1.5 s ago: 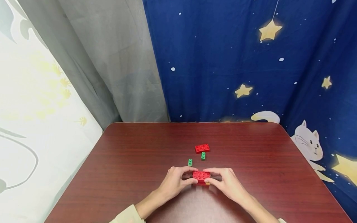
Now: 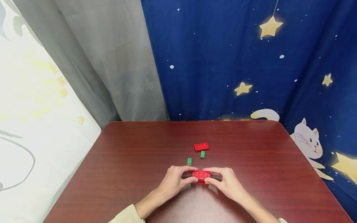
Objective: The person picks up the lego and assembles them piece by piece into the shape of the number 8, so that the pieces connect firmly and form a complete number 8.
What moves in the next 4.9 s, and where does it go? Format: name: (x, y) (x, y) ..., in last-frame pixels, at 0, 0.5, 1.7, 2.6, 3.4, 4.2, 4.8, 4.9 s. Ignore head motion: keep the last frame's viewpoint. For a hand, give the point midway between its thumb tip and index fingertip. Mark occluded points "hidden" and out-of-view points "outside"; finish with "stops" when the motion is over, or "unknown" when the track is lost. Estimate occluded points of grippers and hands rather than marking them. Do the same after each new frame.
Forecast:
left hand: (196, 176) (196, 176) (196, 176) (187, 155) (188, 159) stops

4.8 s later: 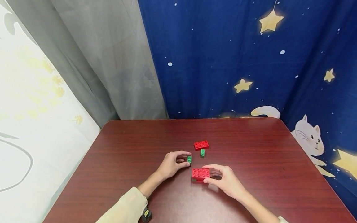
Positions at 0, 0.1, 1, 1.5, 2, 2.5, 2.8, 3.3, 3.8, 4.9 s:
small green lego brick: (189, 159) (189, 159) (191, 163) (193, 167) (194, 169) stops
left hand: (188, 160) (187, 160) (189, 164) (191, 168) (192, 171) stops

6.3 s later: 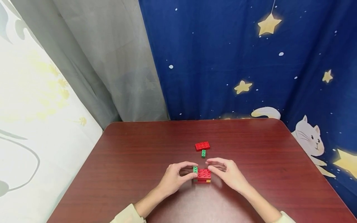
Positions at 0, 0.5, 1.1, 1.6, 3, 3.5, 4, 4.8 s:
small green lego brick: (204, 153) (204, 153) (203, 153) (204, 153) (204, 155) (205, 157) (207, 159) (209, 162)
right hand: (204, 166) (204, 155) (202, 152) (201, 153) (200, 156) (202, 157) (204, 159) (204, 163)

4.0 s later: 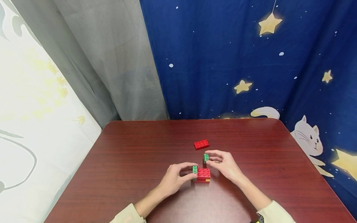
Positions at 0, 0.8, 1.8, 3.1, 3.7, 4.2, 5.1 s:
small green lego brick: (206, 158) (208, 161) (209, 164) (209, 167) (208, 168) stops
right hand: (203, 158) (203, 162) (204, 164) (204, 167) (203, 169) stops

